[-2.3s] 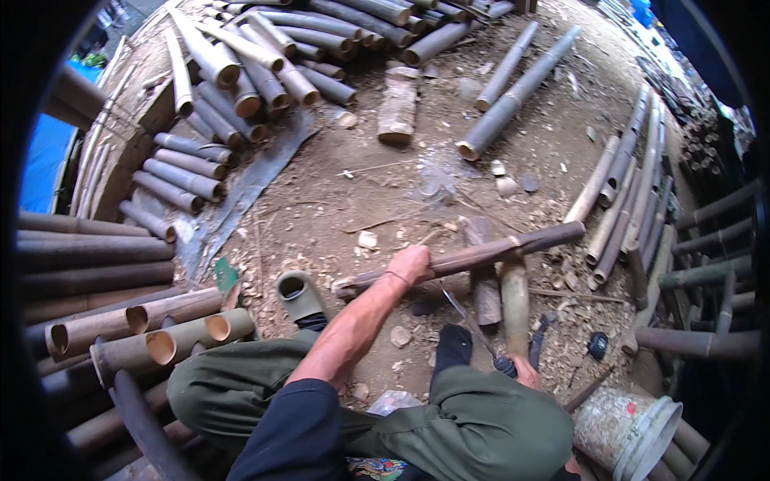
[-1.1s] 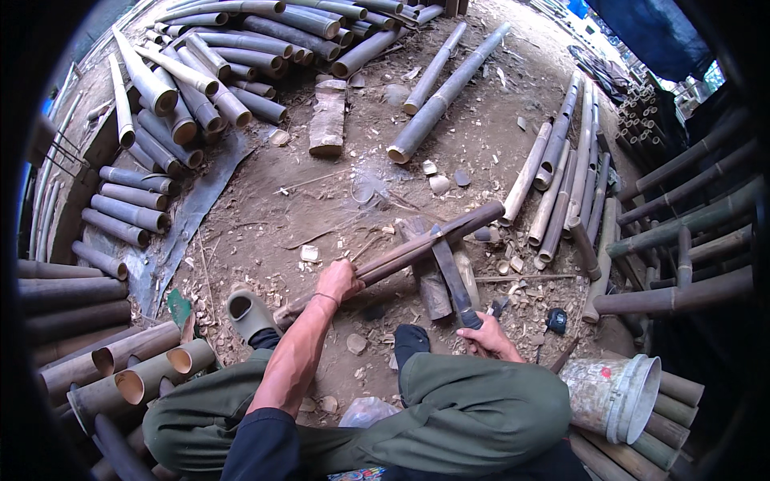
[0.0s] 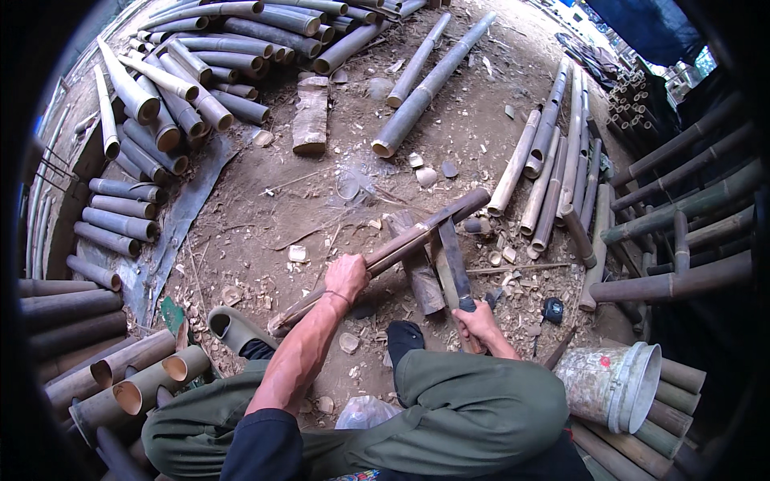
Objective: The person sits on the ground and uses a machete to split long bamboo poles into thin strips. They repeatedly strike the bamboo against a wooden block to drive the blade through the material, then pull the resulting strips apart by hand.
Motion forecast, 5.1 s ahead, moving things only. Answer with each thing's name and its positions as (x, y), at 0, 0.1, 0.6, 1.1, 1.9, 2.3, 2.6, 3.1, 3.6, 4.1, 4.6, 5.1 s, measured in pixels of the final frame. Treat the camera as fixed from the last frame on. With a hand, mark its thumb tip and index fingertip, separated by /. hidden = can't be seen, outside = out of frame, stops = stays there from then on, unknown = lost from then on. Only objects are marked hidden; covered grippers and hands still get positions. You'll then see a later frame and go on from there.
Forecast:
dark brown slotted bamboo pole: (383, 257) (383, 258) (379, 255) (371, 228) (371, 228) (371, 228) (371, 228) (371, 228) (383, 235) (341, 274) (352, 280) (328, 287)
machete: (460, 277) (460, 277) (457, 275) (478, 267) (364, 286) (365, 263) (339, 262) (288, 270) (514, 296) (524, 329) stops
long thin bamboo strip: hidden hidden hidden (380, 204) (175, 193) (183, 288) (193, 193) (403, 209) (309, 172) stops
blue-handled chisel: hidden hidden hidden hidden hidden hidden hidden hidden (460, 365) (460, 365) (462, 345) (492, 330)
left hand: (363, 274)/(358, 272) (362, 275)/(359, 273) (363, 271)/(357, 267) (345, 242)/(339, 239) (158, 215)/(187, 224) (168, 280)/(181, 270) (195, 181)/(207, 175) (389, 206)/(382, 205) (351, 255)/(350, 219) (293, 305)/(292, 275) (310, 305)/(305, 286) (308, 300)/(308, 285)
right hand: (453, 312)/(458, 315) (457, 311)/(463, 313) (466, 306)/(471, 303) (472, 298)/(479, 303) (393, 322)/(403, 305) (376, 301)/(389, 287) (358, 290)/(355, 288) (309, 307)/(308, 315) (495, 333)/(514, 321) (476, 342)/(497, 331) (454, 365)/(465, 362) (520, 349)/(514, 350)

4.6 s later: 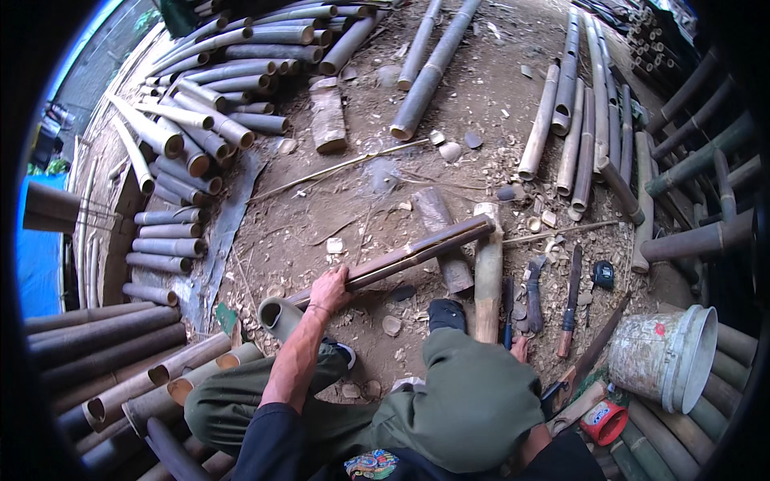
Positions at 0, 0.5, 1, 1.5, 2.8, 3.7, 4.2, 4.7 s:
dark brown slotted bamboo pole: (387, 265) (362, 274) (340, 277) stops
pale wooden club mallet: (487, 274) (487, 274) (492, 256) (532, 271) (480, 279) (496, 196) (404, 194) (410, 204)
blue-handled chisel: (508, 319) (527, 299) (428, 288) (427, 283) (410, 281) (359, 215) (383, 220) (385, 225)
left hand: (351, 294)/(345, 276) (347, 289)/(346, 275) (467, 302)/(463, 279) (466, 297)/(460, 286) (434, 286)/(426, 278) (386, 203)/(383, 211) (410, 213)/(404, 219) (409, 222)/(405, 226)
right hand: (503, 340)/(514, 337) (561, 318)/(556, 320) (483, 286)/(512, 264) (526, 309)/(525, 294) (470, 335)/(485, 299) (490, 252)/(505, 204) (440, 242)/(443, 169) (440, 251)/(440, 178)

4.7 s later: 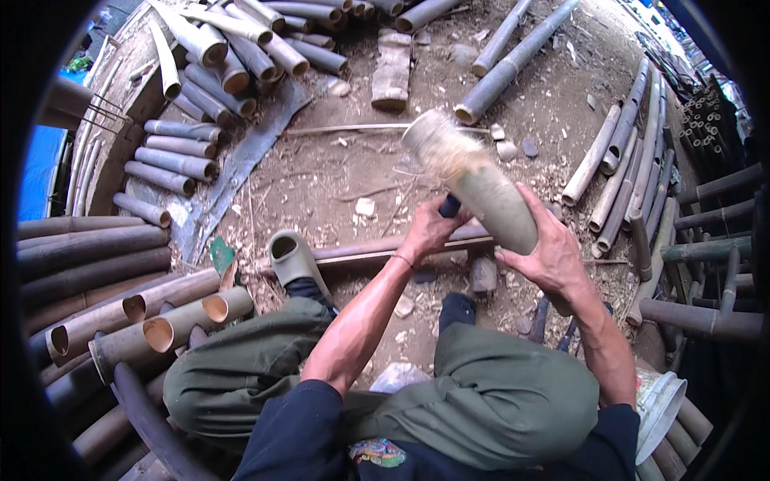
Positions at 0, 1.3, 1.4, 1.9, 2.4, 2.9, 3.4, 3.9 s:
dark brown slotted bamboo pole: (385, 249) (385, 249) (385, 249) (385, 249) (388, 248) (376, 124) (401, 229) (397, 239)
pale wooden club mallet: (487, 198) (446, 289) (487, 263) (443, 293) (548, 312) (521, 326) stops
blue-handled chisel: (448, 209) (364, 259) (364, 243) (385, 258) (365, 278) (304, 104) (367, 212) (371, 225)
left hand: (466, 212)/(457, 214) (391, 229)/(390, 238) (384, 227)/(384, 237) (400, 235)/(400, 245) (328, 244)/(334, 257) (342, 90)/(331, 80) (397, 236)/(412, 216) (404, 237)/(411, 204)
right hand: (499, 256)/(523, 184) (457, 329)/(482, 281) (473, 313)/(506, 276) (481, 313)/(514, 292) (484, 317)/(517, 296) (483, 325)/(515, 306) (487, 334)/(519, 315) (495, 350)/(524, 333)

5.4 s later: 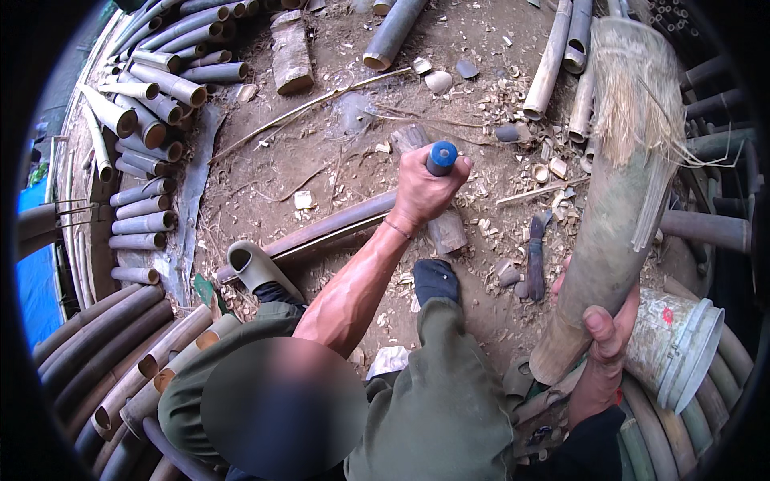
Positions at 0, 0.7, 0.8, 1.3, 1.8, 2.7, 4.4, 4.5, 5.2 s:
pale wooden club mallet: (614, 210) (552, 184) (631, 176) (516, 213) (444, 234) (589, 290) (509, 234) (509, 240) (484, 242)
blue-handled chisel: (439, 161) (475, 167) (476, 167) (399, 193) (367, 206) (467, 243) (305, 248) (310, 259) (651, 197)
left hand: (468, 159)/(454, 170) (494, 177)/(483, 173) (498, 183)/(481, 178) (431, 187)/(419, 195) (391, 185)/(387, 198) (491, 277)/(490, 261) (321, 217)/(328, 226) (320, 223)/(325, 230) (407, 214)/(419, 174)
right hand: (595, 313)/(600, 238) (543, 251)/(601, 160) (586, 249)/(643, 173) (479, 249)/(517, 205) (444, 279)/(475, 222) (559, 334)/(583, 298) (491, 266)/(531, 231) (491, 271)/(530, 239) (652, 196)/(636, 178)

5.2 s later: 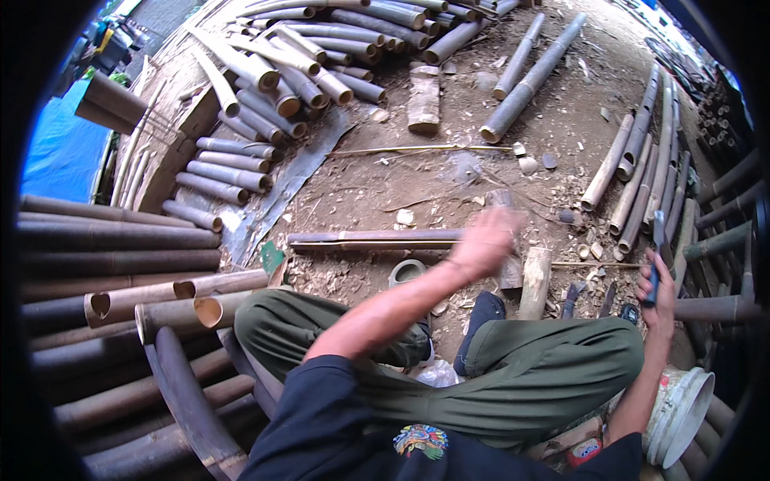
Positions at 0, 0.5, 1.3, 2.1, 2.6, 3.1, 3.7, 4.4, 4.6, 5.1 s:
dark brown slotted bamboo pole: (403, 239) (421, 201) (500, 296) (501, 303) (501, 302) (500, 299) (502, 289) (501, 285) (500, 286) (502, 291)
blue-handled chisel: (656, 262) (667, 348) (559, 352) (532, 385) (532, 388) (525, 338) (498, 225) (490, 210) (491, 213) (494, 220)
left hand: (494, 245)/(511, 219) (401, 228)/(397, 211) (491, 303)/(509, 323) (497, 320)/(512, 335) (495, 323)/(511, 339) (498, 322)/(512, 339) (501, 326)/(511, 344) stops
right hand: (656, 260)/(647, 250) (660, 374)/(672, 354) (546, 399)/(565, 371) (532, 423)/(542, 397) (533, 423)/(542, 397) (530, 373)/(536, 349) (504, 243)/(507, 231) (494, 227)/(498, 213) (493, 226)/(497, 212) (499, 243)/(501, 225)

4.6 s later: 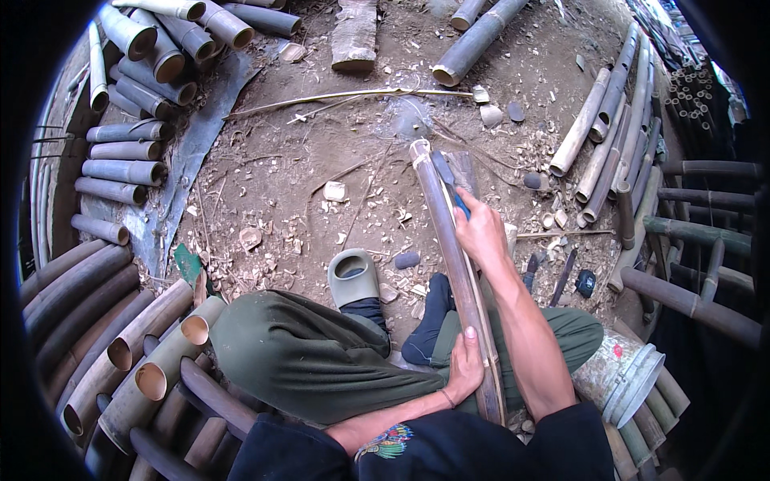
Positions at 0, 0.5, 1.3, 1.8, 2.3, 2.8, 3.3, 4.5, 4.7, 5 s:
dark brown slotted bamboo pole: (462, 274) (465, 282) (464, 284) (465, 301) (464, 298) (462, 288) (461, 283) (464, 277) (463, 277) (466, 283)
blue-handled chisel: (452, 190) (458, 202) (482, 271) (503, 407) (503, 417) (491, 358) (469, 273) (447, 195) (437, 174) (504, 204)
left hand: (468, 330)/(477, 339) (474, 328)/(475, 335) (456, 322)/(478, 333) (449, 316)/(484, 333) (453, 317)/(479, 329) (456, 312)/(474, 320) (461, 312)/(477, 314) (463, 317)/(474, 319) (463, 316)/(474, 319) (450, 320)/(490, 332)
right hand: (456, 208)/(459, 187) (465, 234)/(466, 208) (502, 298)/(498, 270) (504, 434)/(513, 413) (503, 435)/(510, 415) (495, 388)/(502, 365) (476, 304)/(481, 277) (448, 210)/(450, 186) (437, 194)/(440, 170) (515, 259)/(516, 233)

